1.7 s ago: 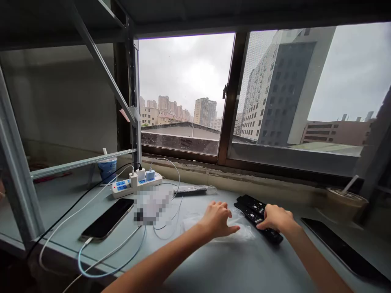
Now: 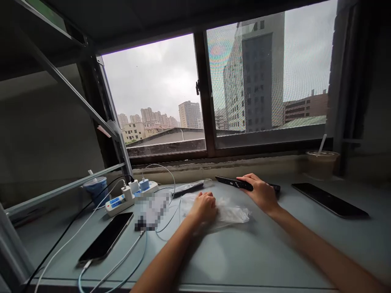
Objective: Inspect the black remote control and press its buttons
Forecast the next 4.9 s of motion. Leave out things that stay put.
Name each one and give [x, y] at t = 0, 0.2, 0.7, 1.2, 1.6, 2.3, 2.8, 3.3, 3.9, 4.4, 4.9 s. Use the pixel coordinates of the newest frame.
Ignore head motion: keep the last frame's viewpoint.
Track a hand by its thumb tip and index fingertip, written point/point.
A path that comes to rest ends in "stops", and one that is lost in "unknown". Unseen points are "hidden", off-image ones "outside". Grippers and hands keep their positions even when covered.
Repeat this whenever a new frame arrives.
black remote control: [235, 183] [232, 178] [232, 177] [232, 179] [234, 178] [233, 178] [236, 174] [236, 176] [238, 186] [240, 186] [241, 187]
left hand: [216, 207]/[213, 211] [214, 197]/[209, 204] [207, 193]/[210, 193] [212, 190]/[215, 188] [213, 193]/[212, 196] [211, 195]/[211, 190] [213, 196]/[214, 199] [209, 194]/[212, 192] [213, 196]/[216, 191] [215, 197]/[217, 193] [223, 202]/[220, 200]
right hand: [242, 187]/[237, 178] [242, 183]/[236, 175] [243, 182]/[235, 176] [247, 184]/[232, 189] [250, 183]/[234, 189] [253, 183]/[234, 188] [249, 181]/[239, 177] [245, 176]/[249, 170] [252, 174]/[252, 170] [254, 173]/[253, 172] [248, 174]/[252, 174]

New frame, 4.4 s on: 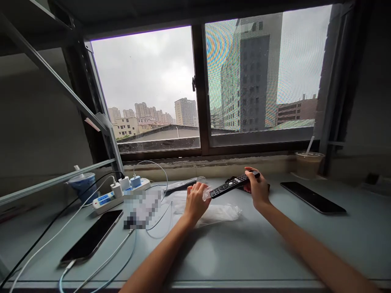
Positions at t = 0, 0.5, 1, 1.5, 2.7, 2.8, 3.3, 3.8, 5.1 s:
black remote control: [232, 184] [233, 185] [232, 184] [238, 180] [228, 173] [229, 172] [234, 169] [231, 173] [229, 174]
clear plastic sleeve: [186, 199] [187, 201] [186, 202] [188, 199] [188, 199] [189, 200] [178, 184] [180, 201] [183, 198]
left hand: [207, 195]/[210, 190] [214, 199]/[212, 197] [209, 197]/[209, 194] [210, 188]/[213, 192] [213, 197]/[209, 199] [213, 196]/[210, 199] [195, 194]/[211, 186] [203, 198]/[204, 201] [201, 190]/[204, 193]
right hand: [246, 171]/[245, 170] [240, 173]/[244, 172] [237, 175]/[246, 176] [251, 168]/[255, 172] [239, 173]/[243, 168] [239, 173]/[244, 169] [240, 173]/[248, 170] [235, 176]/[243, 174] [240, 173]/[244, 173]

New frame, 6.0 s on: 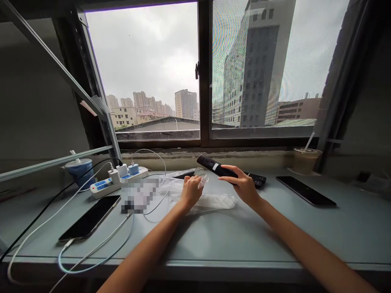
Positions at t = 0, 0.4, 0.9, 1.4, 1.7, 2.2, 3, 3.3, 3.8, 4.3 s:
black remote control: [220, 170] [224, 165] [228, 171] [227, 176] [227, 176] [224, 178] [219, 182] [218, 183] [215, 189] [216, 191]
left hand: [201, 182]/[203, 188] [202, 182]/[202, 188] [205, 182]/[204, 182] [206, 185]/[208, 184] [207, 187]/[208, 186] [207, 188]/[207, 185] [205, 188]/[206, 184] [205, 188]/[206, 184] [207, 188]/[208, 185] [210, 189]/[212, 186]
right hand: [235, 179]/[217, 179] [233, 167]/[234, 161] [242, 163]/[244, 161] [240, 162]/[244, 162] [237, 163]/[242, 162] [230, 168]/[239, 166] [226, 175]/[228, 177] [225, 178]/[219, 174] [217, 190]/[211, 181] [216, 191]/[212, 192]

